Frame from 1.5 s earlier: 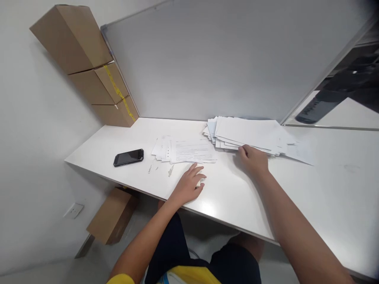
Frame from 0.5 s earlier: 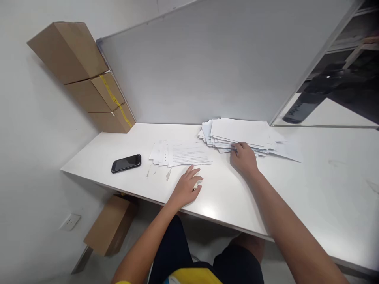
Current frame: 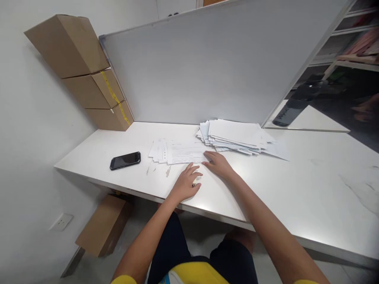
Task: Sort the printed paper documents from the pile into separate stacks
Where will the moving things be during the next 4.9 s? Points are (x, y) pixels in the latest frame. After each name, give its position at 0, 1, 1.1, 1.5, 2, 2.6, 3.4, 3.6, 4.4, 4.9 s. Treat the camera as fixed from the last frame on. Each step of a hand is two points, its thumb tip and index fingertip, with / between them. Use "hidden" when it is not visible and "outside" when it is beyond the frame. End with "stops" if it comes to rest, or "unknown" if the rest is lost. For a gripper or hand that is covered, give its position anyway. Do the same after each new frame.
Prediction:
paper with lines of text: (187, 153) (231, 176) (246, 188) (249, 217) (253, 237) hidden hidden hidden hidden hidden
printed form with barcode: hidden (189, 150) (192, 153) (189, 153) (227, 198) (239, 220) (235, 213) (234, 215) (230, 213) (232, 218)
blank-backed white sheet: hidden hidden hidden hidden hidden hidden hidden hidden (315, 200) (324, 198)
left hand: (199, 184)/(204, 177) (187, 161)/(187, 159) (185, 159)/(186, 161) (186, 161)/(186, 159) (224, 226)/(232, 230) (227, 233)/(238, 225) (218, 230)/(229, 219) (218, 232)/(230, 221) (209, 227)/(225, 218) (211, 231)/(229, 221)
right hand: (202, 162)/(202, 154) (266, 197)/(265, 191) (273, 210)/(280, 202) (289, 241)/(293, 228) (278, 243)/(283, 232) (271, 240)/(278, 240) (281, 235)/(274, 234) (276, 237)/(271, 236) (340, 239)/(346, 242) (271, 228)/(265, 230)

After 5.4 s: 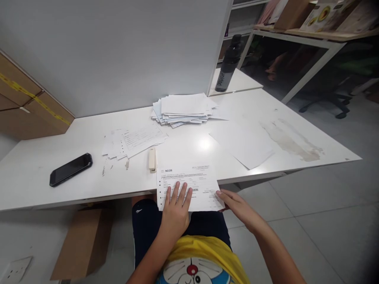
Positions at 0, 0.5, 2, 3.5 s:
printed form with barcode: (189, 187) (190, 185) (194, 176) (182, 191)
left hand: (182, 206)/(192, 189) (180, 202)/(192, 186) (160, 172)/(158, 168) (159, 167)/(158, 154)
right hand: (214, 190)/(211, 196) (213, 188)/(212, 192) (220, 163)/(219, 163) (205, 184)/(206, 182)

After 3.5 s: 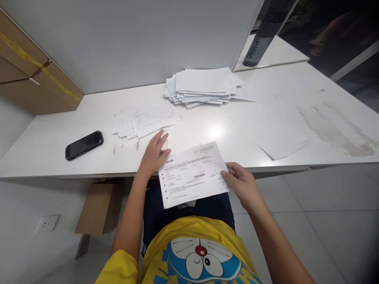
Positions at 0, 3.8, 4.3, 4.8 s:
printed form with barcode: (192, 174) (197, 168) (197, 168) (193, 166)

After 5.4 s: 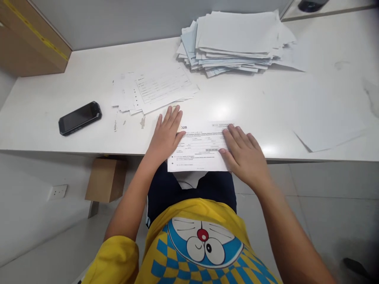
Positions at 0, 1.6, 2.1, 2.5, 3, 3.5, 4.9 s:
printed form with barcode: (203, 147) hidden hidden (240, 33) stops
blank-backed white sheet: (323, 117) (323, 117) (323, 117) (323, 117) (251, 153) (231, 166) (227, 165)
paper with printed table: hidden hidden (148, 91) (148, 91) (156, 94) (134, 120) (194, 186)
left hand: (187, 131)/(188, 109) (184, 130)/(183, 112) (185, 134)/(180, 111) (161, 119)/(155, 100) (143, 122)/(145, 114) (153, 149)/(148, 140) unknown

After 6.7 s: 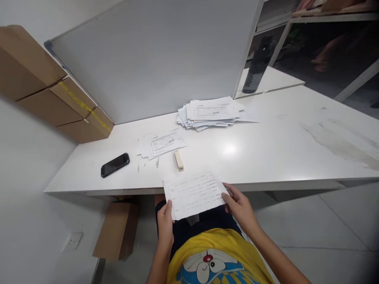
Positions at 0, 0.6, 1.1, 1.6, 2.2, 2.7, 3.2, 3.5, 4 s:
paper with printed table: (194, 195) (192, 188) (189, 190) (188, 192) (193, 161) (198, 184) stops
left hand: (171, 200)/(175, 208) (171, 194)/(170, 203) (170, 196)/(170, 204) (170, 195)/(169, 190) (172, 169)/(168, 164) (176, 190)/(176, 197) (173, 190)/(175, 197) (168, 188)/(172, 194) (182, 153)/(182, 147)
right hand: (221, 191)/(218, 184) (218, 185)/(216, 177) (217, 188)/(216, 178) (216, 190)/(214, 182) (215, 164)/(211, 161) (221, 183)/(220, 183) (219, 184)/(222, 177) (217, 180)/(221, 172) (214, 180)/(210, 168)

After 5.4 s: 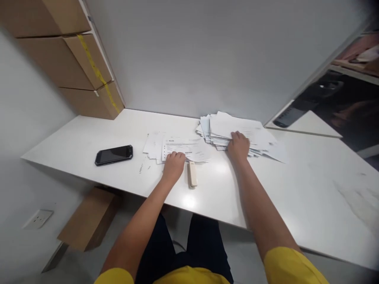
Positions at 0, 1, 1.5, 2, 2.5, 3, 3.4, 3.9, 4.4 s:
paper with printed table: (238, 128) (249, 130) stops
printed form with barcode: (188, 150) (215, 161) (227, 156) (226, 169) (271, 201) (286, 202) (294, 194) (314, 196) hidden
paper with small text block: hidden (176, 144) (181, 143) (184, 134) (234, 209) (240, 205) (245, 201) (243, 195) (241, 193)
left hand: (185, 158)/(187, 158) (184, 158)/(181, 152) (183, 155)/(176, 150) (192, 163)/(193, 160) (214, 225)/(227, 224) (204, 219)/(207, 206) (208, 204)/(192, 180) (209, 189)/(198, 171) (205, 188)/(197, 172)
right hand: (231, 138)/(231, 129) (245, 154)/(247, 146) (253, 151)/(253, 148) (240, 155)/(241, 149) (281, 224)/(261, 208) (268, 220)/(262, 207) (277, 209)/(271, 196) (278, 206)/(272, 193) (274, 206)/(270, 194)

